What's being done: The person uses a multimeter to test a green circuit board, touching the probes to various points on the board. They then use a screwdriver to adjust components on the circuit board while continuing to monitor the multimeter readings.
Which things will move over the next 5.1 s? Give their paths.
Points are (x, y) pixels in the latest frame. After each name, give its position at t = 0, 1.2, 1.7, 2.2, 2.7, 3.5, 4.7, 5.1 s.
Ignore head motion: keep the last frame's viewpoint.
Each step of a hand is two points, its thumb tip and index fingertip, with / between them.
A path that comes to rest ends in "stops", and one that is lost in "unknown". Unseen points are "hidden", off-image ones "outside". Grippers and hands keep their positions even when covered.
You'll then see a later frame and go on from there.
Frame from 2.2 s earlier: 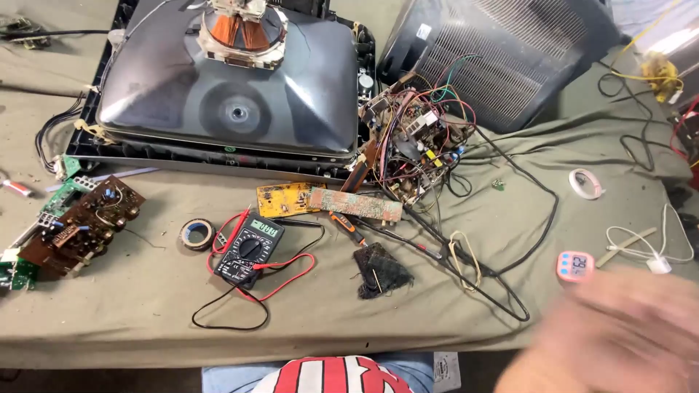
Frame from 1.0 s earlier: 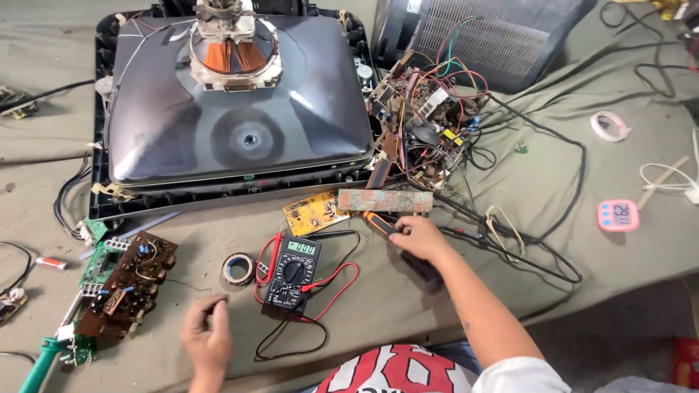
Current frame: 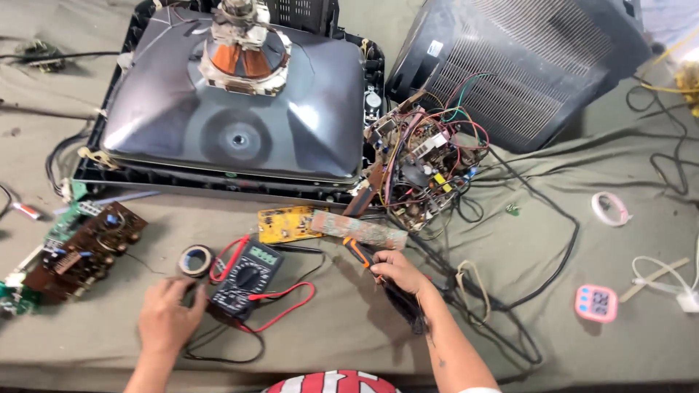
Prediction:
orange and black screwdriver: (363, 257) (406, 257) (376, 308) (362, 322) (375, 309) (396, 311) (341, 304) (341, 304)
long green circuit board: (359, 230) (359, 230) (359, 230) (359, 230) (359, 230) (349, 235) (350, 255) (332, 250)
left hand: (200, 286)/(193, 281) (190, 287)/(175, 287) (199, 283)/(187, 285) (203, 282)/(191, 286) (288, 262)/(285, 247) (311, 248)/(309, 234) (332, 276)/(327, 248) (313, 282)/(307, 251)
right hand: (371, 269)/(374, 271) (406, 250)/(388, 246) (358, 286)/(362, 275) (350, 288)/(355, 276) (353, 289)/(355, 279) (358, 306)/(356, 297) (425, 278)/(429, 269) (436, 278)/(434, 271)

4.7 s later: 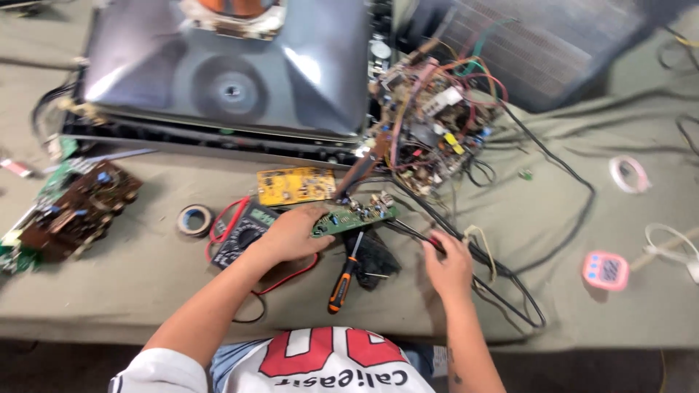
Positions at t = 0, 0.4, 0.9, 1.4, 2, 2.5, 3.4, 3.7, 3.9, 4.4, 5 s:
orange and black screwdriver: (345, 278) (345, 278) (345, 278) (345, 278) (345, 278) (345, 278) (345, 278) (345, 278) (345, 278) (379, 218) (415, 208)
long green circuit board: (349, 217) (329, 212) (293, 212) (290, 213) (290, 212) (287, 209) (284, 209) (285, 208) (286, 209) (293, 211) (312, 218)
small screwdriver with red and clear handle: (436, 243) (429, 242) (422, 244) (405, 258) (393, 275) (393, 278) (322, 300) (342, 279) (349, 280) (369, 284) (393, 287)
black digital multimeter: (245, 236) (245, 236) (245, 236) (245, 236) (207, 223) stops
left hand: (331, 238)/(327, 210) (311, 243)/(305, 213) (303, 264)/(294, 237) (291, 255)/(282, 227) (280, 250)/(269, 224) (278, 248)/(270, 224) (278, 247)/(266, 222) (279, 248)/(266, 222) (280, 248)/(266, 224) (281, 249)/(269, 224) (289, 260)/(282, 228)
right hand: (426, 242)/(431, 233) (438, 242)/(436, 236) (421, 252)/(425, 240) (428, 249)/(429, 231) (390, 269)/(397, 263) (391, 272)/(392, 254) (315, 330)/(319, 308) (328, 306)/(335, 274) (328, 292)/(337, 248) (379, 257)/(378, 239) (378, 295)/(375, 270)

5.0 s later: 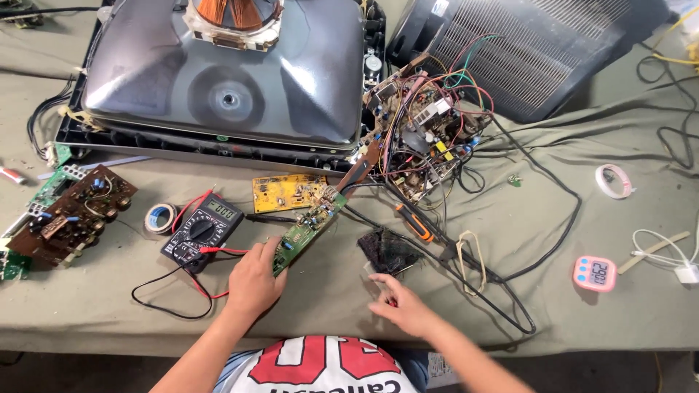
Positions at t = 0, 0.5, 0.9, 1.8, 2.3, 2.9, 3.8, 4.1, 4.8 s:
long green circuit board: (307, 229) (306, 243) (312, 247) (328, 247) stops
small screwdriver with red and clear handle: (388, 298) (376, 268) (370, 254) (360, 254) stops
black digital multimeter: (202, 231) (217, 242) stops
left hand: (284, 272)/(277, 239) (311, 290)/(289, 254) (321, 294)/(312, 263) (325, 275)/(320, 245) stops
right hand: (373, 306)/(370, 281) (379, 297)/(368, 261) (371, 258)/(360, 261) (371, 248)/(352, 259) (365, 246)/(347, 256) stops

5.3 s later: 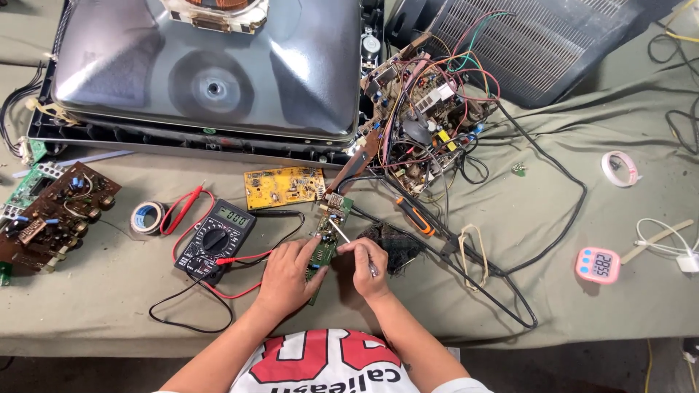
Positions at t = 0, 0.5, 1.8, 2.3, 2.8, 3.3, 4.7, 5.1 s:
left hand: (324, 269)/(318, 238) (324, 268)/(318, 238) (324, 269)/(318, 238) (305, 243)/(304, 238) (311, 219)/(312, 211) (313, 215)/(312, 211) (301, 235)/(300, 232) (302, 237)/(307, 229)

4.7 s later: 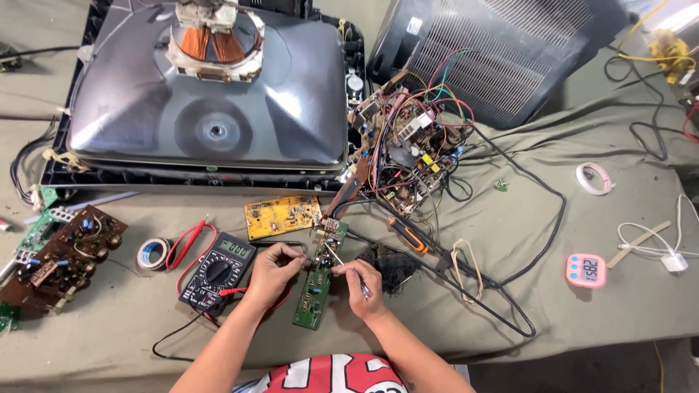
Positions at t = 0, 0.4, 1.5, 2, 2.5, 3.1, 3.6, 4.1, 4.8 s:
left hand: (301, 259)/(300, 257) (302, 261)/(307, 253) (316, 271)/(316, 267) (317, 271)/(316, 270) (313, 261)/(309, 264) (312, 262)/(304, 266) (308, 264)/(301, 267) (306, 267)/(297, 270) (298, 266)/(289, 273)
right hand: (349, 267)/(340, 275) (351, 267)/(340, 275) (372, 259)/(354, 260) (366, 260)/(353, 259) (361, 261)/(348, 262) (363, 261)/(346, 267) (361, 261)/(346, 269) (359, 263)/(344, 272) (356, 265)/(344, 274)

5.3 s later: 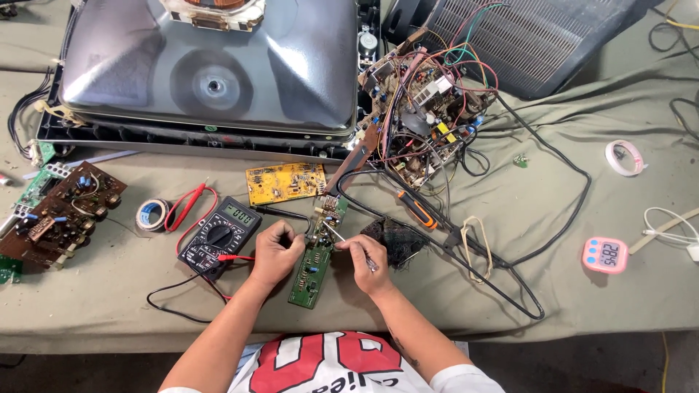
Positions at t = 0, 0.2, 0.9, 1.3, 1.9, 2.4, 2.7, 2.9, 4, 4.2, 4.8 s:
small screwdriver with red and clear handle: (352, 247) (348, 246) (346, 248) (348, 250) (348, 250) (351, 248) (343, 244) (335, 250) (332, 263) (332, 260) (343, 250)
left hand: (301, 235)/(291, 244) (304, 234)/(296, 241) (310, 237)/(310, 235) (310, 234)/(315, 230) (310, 231)/(316, 227) (303, 231)/(305, 222) (301, 235)/(307, 226) (311, 244)/(314, 230) (319, 251)/(320, 229) (316, 249)/(317, 228) (323, 251)/(320, 243)
right hand: (353, 241)/(342, 249) (350, 240)/(339, 248) (344, 243)/(336, 252) (345, 243)/(338, 254) (345, 243)/(338, 253) (345, 244)/(339, 250) (325, 242)/(326, 241) (312, 251)/(318, 244) (317, 258)/(318, 262) (315, 257)/(316, 258) (326, 255)/(329, 253)

